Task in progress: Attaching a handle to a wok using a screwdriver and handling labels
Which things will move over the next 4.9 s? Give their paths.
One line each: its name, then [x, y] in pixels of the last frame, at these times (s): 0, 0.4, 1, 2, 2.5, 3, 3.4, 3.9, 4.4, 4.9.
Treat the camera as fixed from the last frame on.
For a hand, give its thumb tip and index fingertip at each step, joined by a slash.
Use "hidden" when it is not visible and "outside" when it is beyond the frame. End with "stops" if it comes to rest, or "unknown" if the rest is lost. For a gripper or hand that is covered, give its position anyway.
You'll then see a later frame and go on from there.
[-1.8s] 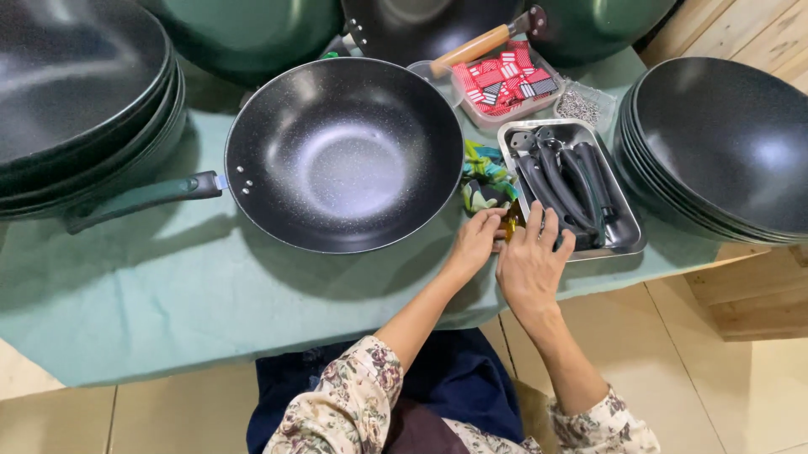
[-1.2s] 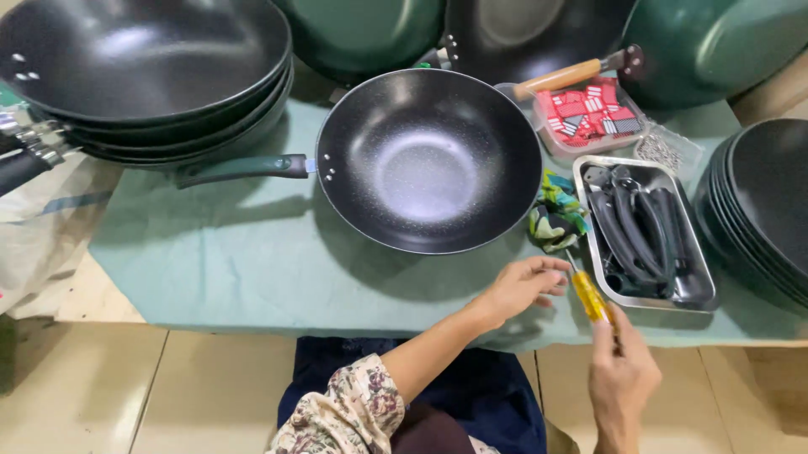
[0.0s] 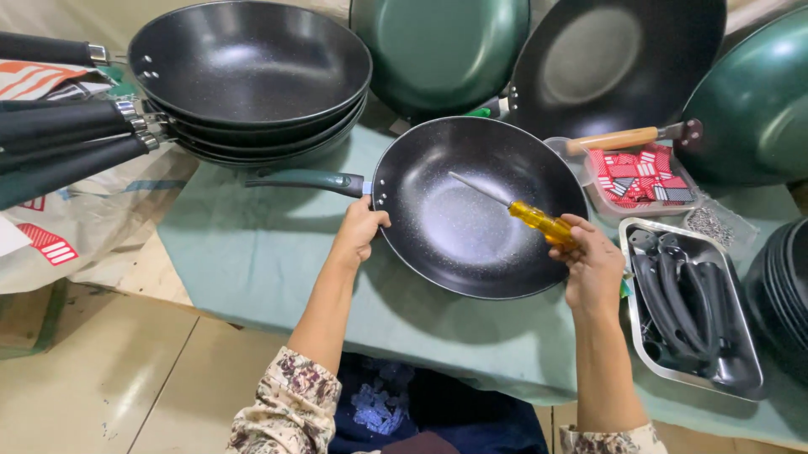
black wok with dark green handle: [477, 208] [477, 221] [474, 219] [484, 222] stops
yellow-handled screwdriver: [519, 211] [517, 230] [506, 220] [460, 191] [456, 192] [455, 196] [456, 194] [460, 199] stops
left hand: [387, 225]/[387, 206] [384, 241]/[385, 213] [382, 236]/[381, 201] [383, 193]/[378, 194] stops
right hand: [573, 229]/[569, 217] [575, 249]/[569, 235] [568, 232]/[560, 221] [511, 186]/[501, 179] [505, 191]/[497, 178] [509, 188]/[502, 189] [509, 195]/[508, 187] [514, 196]/[506, 201] [514, 201]/[511, 194] [517, 205]/[514, 197]

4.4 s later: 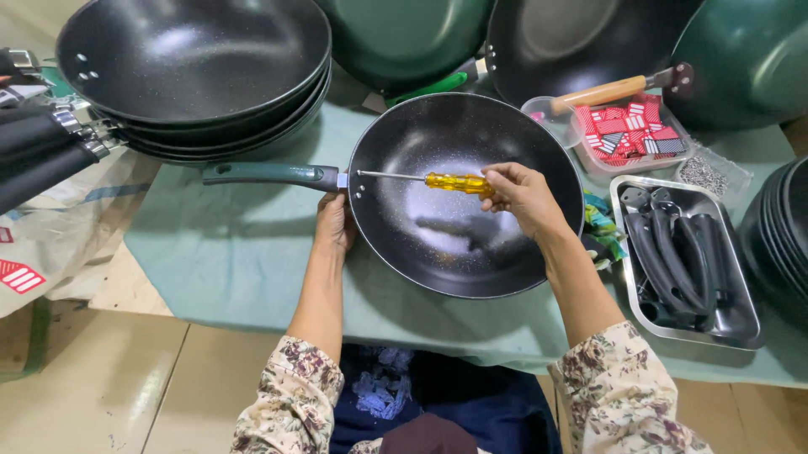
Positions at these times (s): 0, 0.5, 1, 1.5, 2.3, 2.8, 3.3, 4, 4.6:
black wok with dark green handle: [465, 198] [464, 200] [464, 202] [487, 211] [494, 210] stops
yellow-handled screwdriver: [432, 180] [433, 181] [433, 183] [458, 192] stops
left hand: [357, 185]/[353, 179] [355, 182]/[353, 178] [355, 184]/[352, 183] [377, 189]/[374, 187] [383, 188]/[379, 182] [384, 191]/[379, 185] stops
right hand: [488, 176]/[485, 169] [491, 180]/[487, 172] [487, 190]/[485, 178] [512, 204]/[509, 189] [527, 184]/[521, 180] [528, 183]/[524, 179] [526, 194]/[525, 181] stops

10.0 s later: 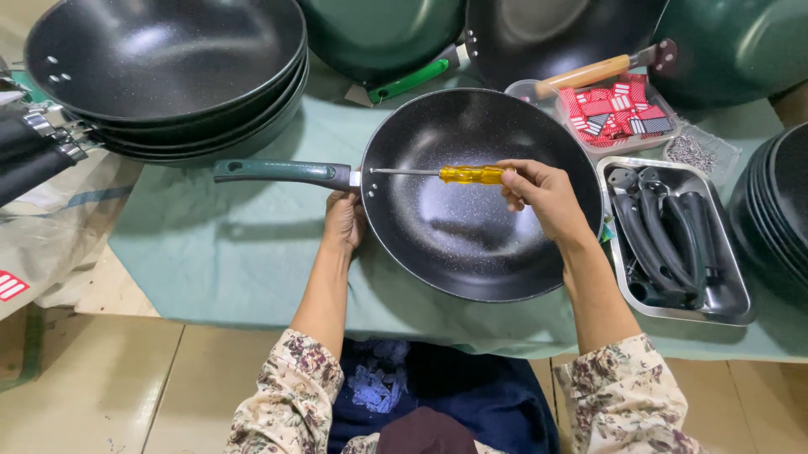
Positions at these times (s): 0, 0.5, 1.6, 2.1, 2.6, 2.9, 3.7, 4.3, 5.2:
yellow-handled screwdriver: [444, 174] [447, 176] [452, 189] [451, 178] [448, 178] [448, 179] [447, 180] [448, 185] [449, 188]
left hand: [369, 180]/[363, 173] [370, 180]/[362, 174] [370, 182]/[362, 178] [369, 194]/[362, 191] stops

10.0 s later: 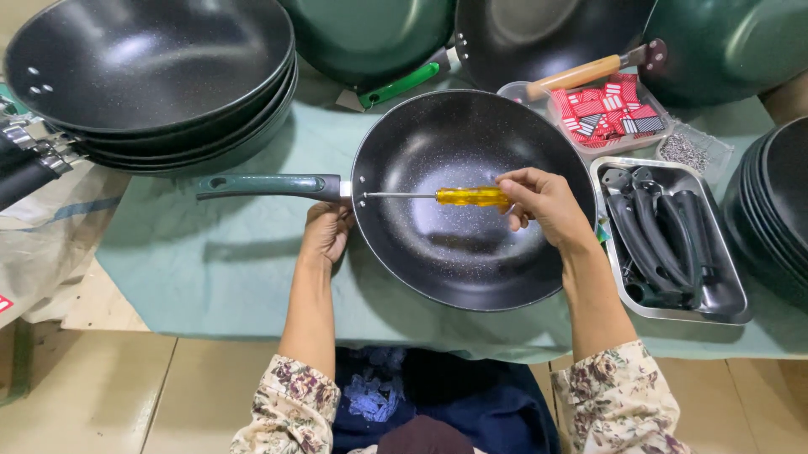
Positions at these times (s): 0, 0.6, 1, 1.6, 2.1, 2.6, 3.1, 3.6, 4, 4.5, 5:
right hand: [502, 186]/[497, 180] [499, 202]/[494, 179] [497, 190]/[494, 185] [504, 187]/[500, 175] [503, 181]/[500, 167] [500, 192]/[500, 174] [499, 188]/[492, 179] [501, 185]/[491, 178] [502, 195]/[497, 174] [505, 186]/[498, 175] [505, 186]/[503, 168]

